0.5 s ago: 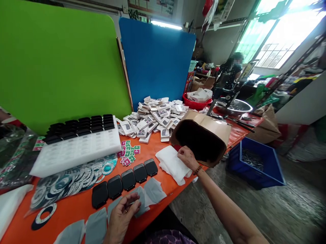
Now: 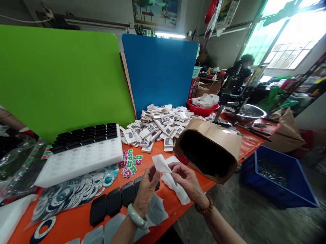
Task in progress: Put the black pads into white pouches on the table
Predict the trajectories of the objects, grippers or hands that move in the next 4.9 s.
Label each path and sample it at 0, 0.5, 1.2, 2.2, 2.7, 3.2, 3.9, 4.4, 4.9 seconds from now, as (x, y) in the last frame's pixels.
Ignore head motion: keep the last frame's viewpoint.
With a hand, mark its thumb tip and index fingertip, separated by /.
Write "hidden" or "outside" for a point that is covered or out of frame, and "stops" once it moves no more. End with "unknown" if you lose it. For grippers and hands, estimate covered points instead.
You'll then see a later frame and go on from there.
black pad: (98, 209) (98, 209) (98, 209) (95, 213) (86, 205) (88, 230) (95, 231) (88, 243) (78, 230)
white pouch: (164, 166) (166, 184) (125, 223) outside (81, 228) (89, 231) (96, 224) (89, 240) (78, 230)
left hand: (160, 170)/(159, 165) (168, 185)/(167, 186) (110, 215)/(110, 220) outside outside (79, 231)/(78, 237) (97, 232)/(95, 225) (82, 231)/(83, 222) (80, 220)/(81, 216)
right hand: (171, 174)/(174, 176) (177, 180)/(165, 163) (123, 208)/(131, 213) (98, 225)/(96, 206) (87, 203)/(97, 194) (86, 223)/(90, 212) (87, 206)/(96, 212) (87, 224)/(86, 219) (93, 208)/(93, 205)

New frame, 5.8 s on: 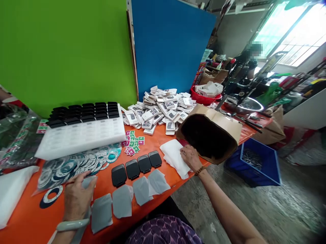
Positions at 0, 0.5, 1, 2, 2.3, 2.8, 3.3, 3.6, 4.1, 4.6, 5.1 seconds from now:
black pad: (119, 176) (119, 176) (119, 176) (119, 176) (119, 176) (116, 180) (116, 174) (109, 179) (113, 192) (111, 195) (105, 198)
white pouch: hidden (175, 155) (126, 174) (126, 200) (119, 208) (108, 219) (110, 212) (110, 202) (113, 190) (111, 189) (105, 198)
left hand: (95, 175)/(92, 172) (134, 172)/(133, 167) (123, 170)/(127, 170) (114, 190)/(114, 199) (105, 198)/(110, 205) (100, 213)/(101, 219) (103, 204)/(107, 205) (108, 195)/(109, 199) (110, 186)/(110, 190) (114, 196)/(108, 190) (103, 192)/(101, 188)
right hand: (183, 153)/(181, 153) (181, 151)/(180, 152) (139, 181)/(135, 185) (121, 187)/(128, 189) (120, 190)/(132, 197) (121, 185)/(116, 172) (117, 174)/(119, 168) (109, 178)/(116, 171) (113, 194)/(113, 171) (112, 173)/(117, 178) (106, 191)/(102, 183)

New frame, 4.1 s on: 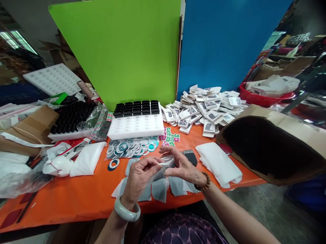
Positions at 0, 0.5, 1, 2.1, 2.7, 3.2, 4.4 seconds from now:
black pad: (162, 169) (157, 173) (151, 174) (146, 163) stops
white pouch: (162, 168) (157, 168) (151, 174) (146, 163) stops
white pouch: hidden hidden hidden hidden (217, 155) (174, 158) (170, 176)
left hand: (161, 164)/(160, 167) (159, 174)/(153, 168) (150, 169)/(147, 166) (160, 163)/(156, 160) (187, 164)/(181, 161) (175, 154)/(174, 153) (164, 166)/(160, 171)
right hand: (162, 171)/(161, 154) (159, 155)/(161, 161) (151, 169)/(148, 162) (219, 153)/(216, 154) (225, 151)/(224, 151) (185, 160)/(184, 155) (172, 165)/(176, 173)

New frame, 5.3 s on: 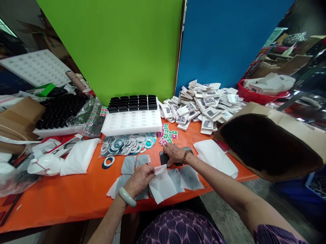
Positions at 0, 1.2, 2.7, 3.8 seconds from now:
black pad: (165, 158) (176, 157) (160, 165) (158, 160)
white pouch: (162, 184) (166, 178) (160, 160) (158, 160)
left hand: (154, 175)/(156, 178) (167, 170)/(167, 173) (159, 168)/(150, 162) (142, 166)/(142, 160)
right hand: (168, 166)/(165, 155) (174, 158)/(174, 153) (169, 145)/(168, 158) (159, 157)/(157, 152)

